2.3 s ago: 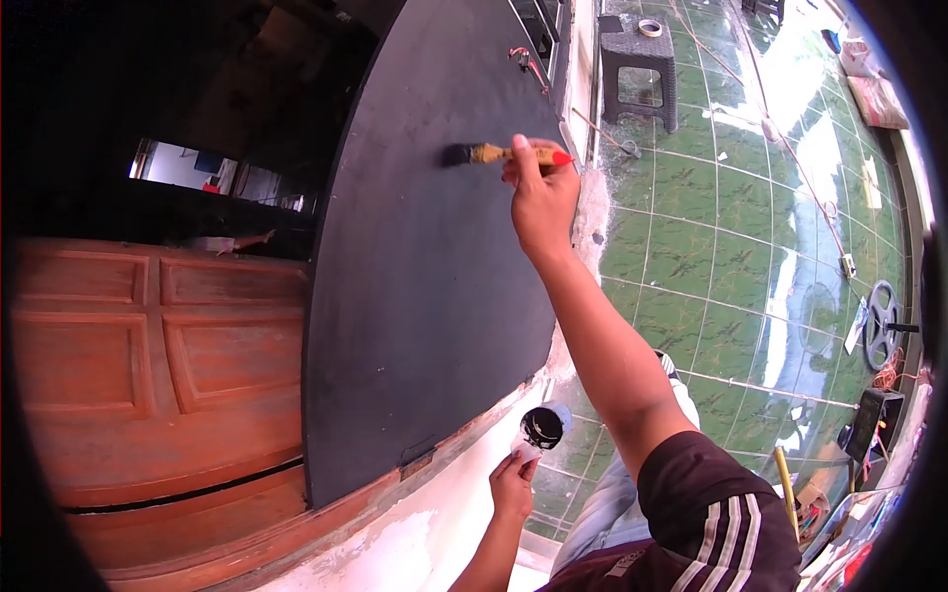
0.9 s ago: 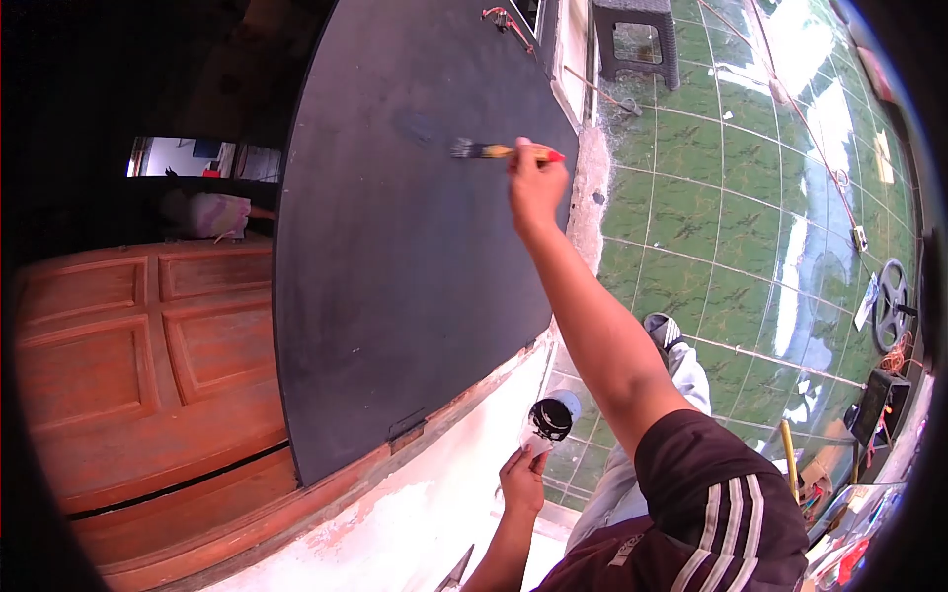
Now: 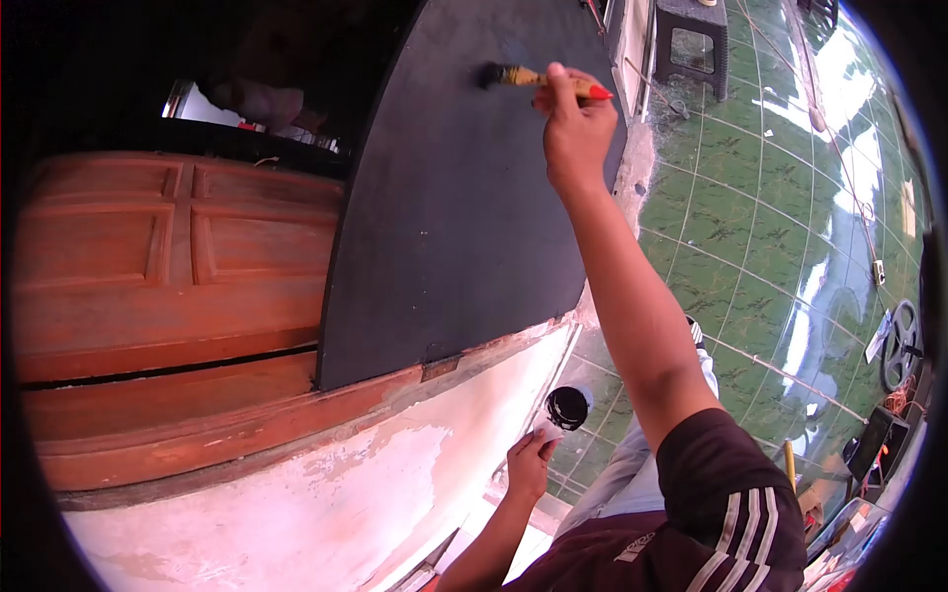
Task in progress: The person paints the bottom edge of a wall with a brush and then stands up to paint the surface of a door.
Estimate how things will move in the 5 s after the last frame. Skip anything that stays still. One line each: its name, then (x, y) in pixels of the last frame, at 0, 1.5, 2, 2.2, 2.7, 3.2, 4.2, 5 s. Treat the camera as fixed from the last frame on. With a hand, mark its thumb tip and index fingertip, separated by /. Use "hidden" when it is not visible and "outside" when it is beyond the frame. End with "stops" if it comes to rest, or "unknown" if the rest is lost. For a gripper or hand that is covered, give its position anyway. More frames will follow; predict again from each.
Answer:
paintbrush with yellow handle and red tip: (542, 81) (491, 286) (485, 281) (488, 288) (464, 335) (437, 337) (535, 250) (575, 52)
small cup of black paint: (563, 411) (586, 456) (588, 458) (590, 455) (590, 458) (592, 460) (596, 429) (580, 390)
left hand: (540, 432)/(546, 430) (572, 475)/(579, 471) (575, 476)/(580, 472) (577, 476)/(582, 473) (578, 474)/(581, 472) (580, 477)/(584, 475) (577, 450)/(581, 447) (560, 404)/(565, 403)
right hand: (556, 67)/(549, 75) (493, 296)/(498, 280) (487, 284)/(495, 270) (497, 300)/(500, 279) (477, 341)/(480, 323) (448, 349)/(446, 332) (544, 242)/(541, 243) (599, 56)/(586, 65)

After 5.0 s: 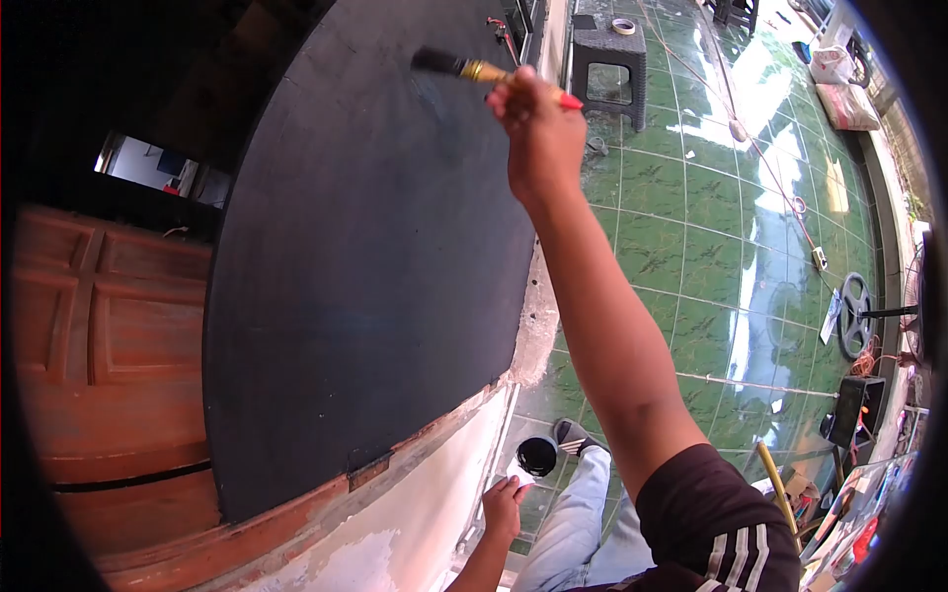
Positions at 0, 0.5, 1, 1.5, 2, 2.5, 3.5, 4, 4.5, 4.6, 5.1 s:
paintbrush with yellow handle and red tip: (495, 77) (483, 109) (517, 145) (517, 140) (481, 98) (499, 24) (545, 211) (520, 198) (491, 169) (532, 231) (774, 399)
small cup of black paint: (533, 460) (534, 452) (578, 434) (620, 404) (621, 408) (623, 420) (614, 417) (617, 428) (622, 454) (618, 467) (613, 554)
left hand: (515, 479)/(519, 476) (516, 471)/(521, 469) (564, 457)/(568, 455) (609, 430)/(611, 428) (613, 432)/(615, 431) (618, 432)/(620, 429) (610, 431)/(611, 429) (611, 448)/(612, 448) (613, 484)/(613, 480) (610, 497)/(610, 494) (604, 578)/(602, 572)
right hand: (525, 79)/(508, 91) (494, 93)/(490, 110) (524, 132)/(527, 144) (526, 127)/(523, 139) (495, 85)/(483, 99) (519, 17)/(493, 27) (540, 206)/(537, 212) (522, 192)/(519, 197) (502, 155)/(494, 164) (535, 221)/(534, 232) (784, 389)/(779, 398)

